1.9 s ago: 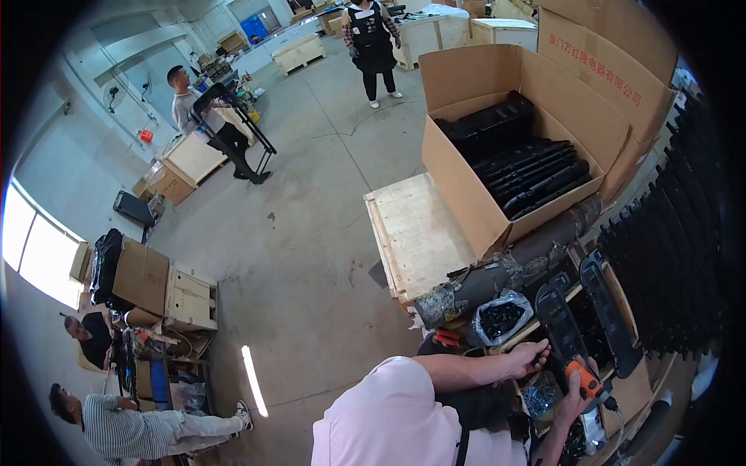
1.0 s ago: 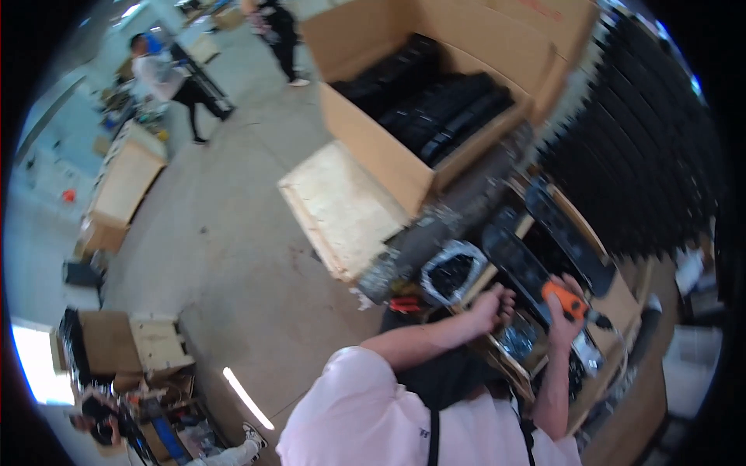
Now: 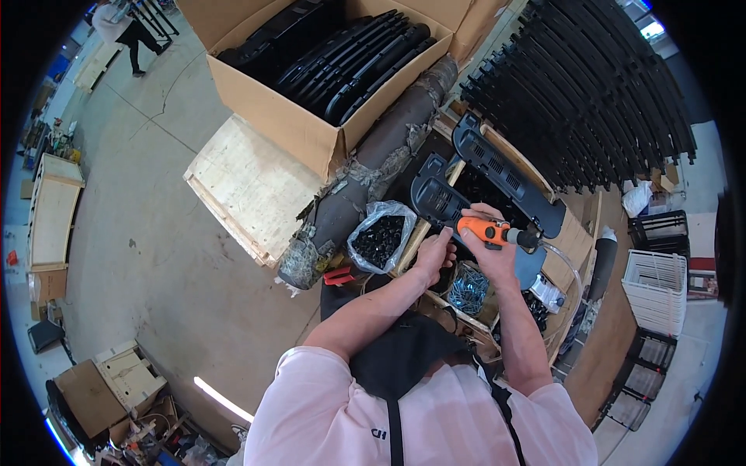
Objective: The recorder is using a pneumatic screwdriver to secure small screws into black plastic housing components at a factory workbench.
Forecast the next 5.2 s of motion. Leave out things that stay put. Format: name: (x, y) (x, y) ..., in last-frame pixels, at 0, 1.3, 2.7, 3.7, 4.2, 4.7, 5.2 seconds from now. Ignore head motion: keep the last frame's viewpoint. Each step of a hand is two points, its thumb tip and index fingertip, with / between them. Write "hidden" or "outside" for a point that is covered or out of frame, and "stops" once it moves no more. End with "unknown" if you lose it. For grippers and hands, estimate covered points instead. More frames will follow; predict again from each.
orange pneumatic screwdriver: (487, 231) (528, 271) (528, 279) (546, 272) (553, 272) (571, 277) (580, 263)
black vented plastic housing: (463, 214) (474, 227) stops
left hand: (448, 228)/(452, 243) (443, 251)/(445, 256) (461, 237)/(467, 241) (486, 222)/(495, 224) (499, 227)/(509, 231) (490, 239)/(495, 239) (519, 216)/(513, 220)
right hand: (465, 232)/(474, 208) (515, 269)/(524, 247) (515, 277)/(526, 256) (538, 267)/(550, 250) (548, 267)/(558, 252) (564, 268)/(575, 260) (574, 255)/(583, 246)

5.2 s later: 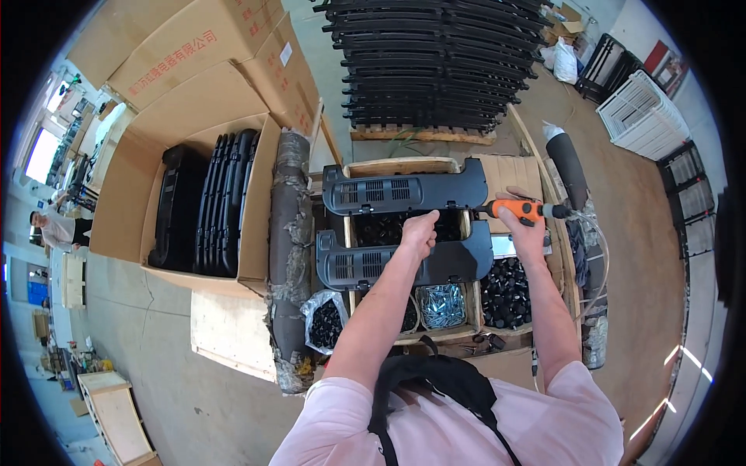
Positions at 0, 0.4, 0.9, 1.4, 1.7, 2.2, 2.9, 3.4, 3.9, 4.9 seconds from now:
orange pneumatic screwdriver: (518, 210) (504, 198) (492, 198) (528, 194) (537, 225) (493, 286) (443, 270) (442, 235) (443, 223) (529, 216)
black vented plastic housing: (404, 192) (404, 192) (404, 195) (421, 189) (410, 192) (391, 180) (305, 299) (306, 359) (323, 360) (368, 321)
black vented plastic housing: (399, 264) (399, 264) (399, 264) (399, 264) (399, 264) (399, 264) (404, 243) (408, 227) (405, 220) (389, 220)
left hand: (438, 211)/(435, 219) (446, 204)/(443, 213) (449, 208)/(444, 219) (468, 208)/(463, 210) (429, 197)/(429, 206) (399, 182)/(400, 195) (308, 296)/(313, 310) (309, 345)/(317, 357) (321, 359)/(327, 369) (379, 289)/(381, 302)
right hand: (503, 210)/(511, 190) (486, 201)/(494, 182) (475, 204)/(478, 189) (511, 198)/(515, 183) (522, 226)/(544, 211) (477, 292)/(477, 289) (433, 282)/(428, 254) (430, 243)/(430, 217) (432, 232)/(429, 214) (520, 217)/(525, 196)

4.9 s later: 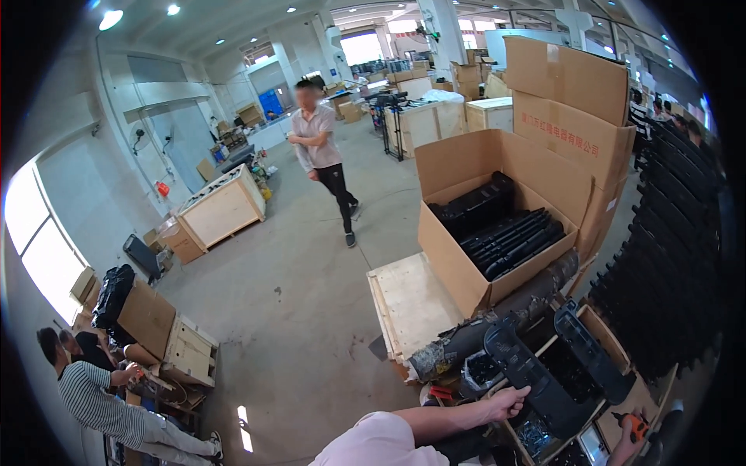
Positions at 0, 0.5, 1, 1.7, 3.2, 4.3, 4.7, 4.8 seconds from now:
orange pneumatic screwdriver: (634, 425) outside (607, 435) (574, 413) (550, 404) (589, 386) (595, 418) (602, 445)
black vented plastic housing: (534, 381) (558, 396) (549, 383) stops
left hand: (529, 386)/(521, 394) (556, 405)/(550, 412) (535, 417)/(535, 420) (534, 413)/(534, 420) (516, 384)/(518, 390) (502, 382)/(507, 389) (537, 412)/(531, 419) (547, 430)/(537, 434)
right hand: (632, 420)/(643, 412) (621, 463)/(636, 458) (595, 427)/(604, 416) (570, 410)/(579, 399) (543, 398)/(541, 396) (573, 384)/(588, 368) (583, 415)/(600, 404) (592, 439)/(609, 430)

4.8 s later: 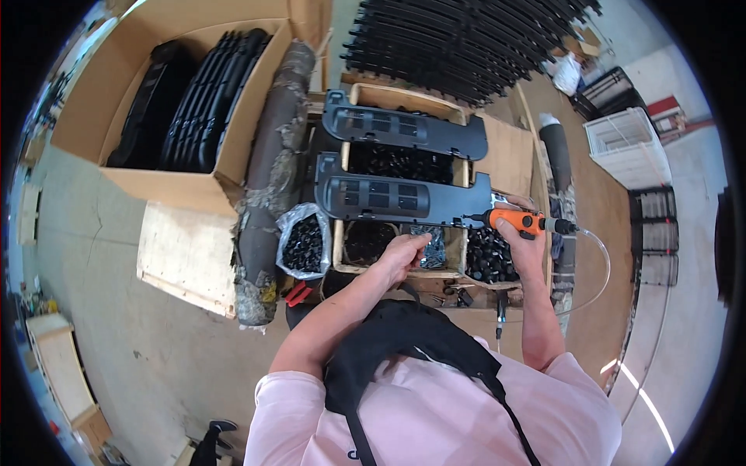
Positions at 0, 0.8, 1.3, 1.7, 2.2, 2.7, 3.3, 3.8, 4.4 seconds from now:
orange pneumatic screwdriver: (516, 221) (503, 227) (488, 221) (502, 218) (485, 202) (419, 206) (430, 211) (442, 208) (429, 206)
black vented plastic housing: (402, 199) (410, 200) (407, 200) (409, 200) (375, 215) (375, 215) (375, 215) (375, 215) (374, 204)
left hand: (429, 234)/(424, 245) (435, 220)/(433, 236) (435, 221)/(435, 234) (438, 220)/(437, 238) (412, 222)/(417, 228) (349, 221)/(360, 223) (358, 217)/(368, 221) (363, 234)/(371, 233) (370, 215)/(377, 224)
right hand: (498, 223)/(508, 200) (487, 231)/(493, 209) (471, 229)/(474, 213) (483, 225)/(489, 200) (476, 204)/(471, 190) (403, 212)/(392, 192) (403, 217)/(390, 196) (419, 219)/(422, 185) (407, 218)/(410, 188)

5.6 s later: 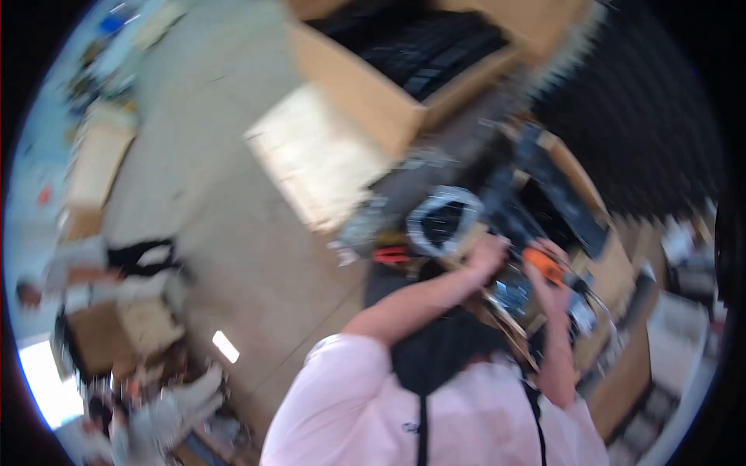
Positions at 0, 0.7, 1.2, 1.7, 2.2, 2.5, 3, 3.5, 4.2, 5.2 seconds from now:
orange pneumatic screwdriver: (544, 266) (575, 270) (563, 275) (548, 263) (554, 273) (559, 284) (561, 269) (550, 262) (534, 252) (553, 364)
black vented plastic housing: (516, 224) (517, 239) (517, 239) (517, 239) (517, 239) (517, 239) (517, 239) (522, 238) (523, 236) (523, 244)
left hand: (504, 240)/(503, 250) (498, 238)/(500, 249) (499, 242)/(504, 245) (493, 228)/(498, 240) (494, 234)/(500, 241) (500, 242)/(508, 248) (499, 257)/(507, 259) (512, 246)/(506, 260) (506, 244)/(504, 260) (491, 253)/(491, 249)
right hand: (529, 264)/(541, 242) (557, 255)/(565, 238) (553, 263)/(559, 247) (550, 261)/(542, 250) (543, 266)/(553, 245) (547, 278)/(560, 256) (543, 264)/(560, 243) (530, 257)/(546, 236) (516, 252)/(523, 235) (538, 358)/(553, 343)

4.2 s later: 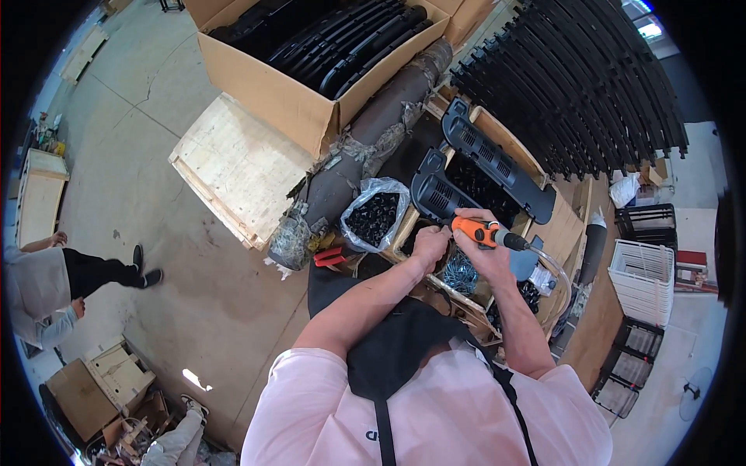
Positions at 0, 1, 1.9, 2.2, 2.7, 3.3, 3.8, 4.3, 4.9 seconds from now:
orange pneumatic screwdriver: (479, 231) (521, 335) (432, 311) (432, 311) (432, 311) hidden hidden hidden hidden
black vented plastic housing: (464, 214) (465, 222) (497, 192) (494, 165) (501, 176) (451, 186) (296, 169) (229, 226) (287, 161)
black vented plastic housing: (497, 163) (497, 163) (497, 163) (500, 171) (508, 182) (473, 217) (291, 187) (206, 248) (256, 174)
left hand: (448, 226)/(448, 242) (434, 236)/(433, 232) (475, 212)/(511, 180) (480, 178)/(509, 149) (488, 192)/(517, 157) (415, 289)/(419, 197) (278, 303)/(304, 221) (186, 262)/(219, 246) (239, 357)/(242, 362)
right hand: (460, 233)/(464, 215) (504, 332)/(516, 314) (422, 317)/(416, 316) (422, 332)/(415, 330) (446, 332)/(443, 326) (451, 290)/(446, 271) (350, 278)/(338, 256) (242, 308)/(240, 298) (267, 230)/(267, 229)

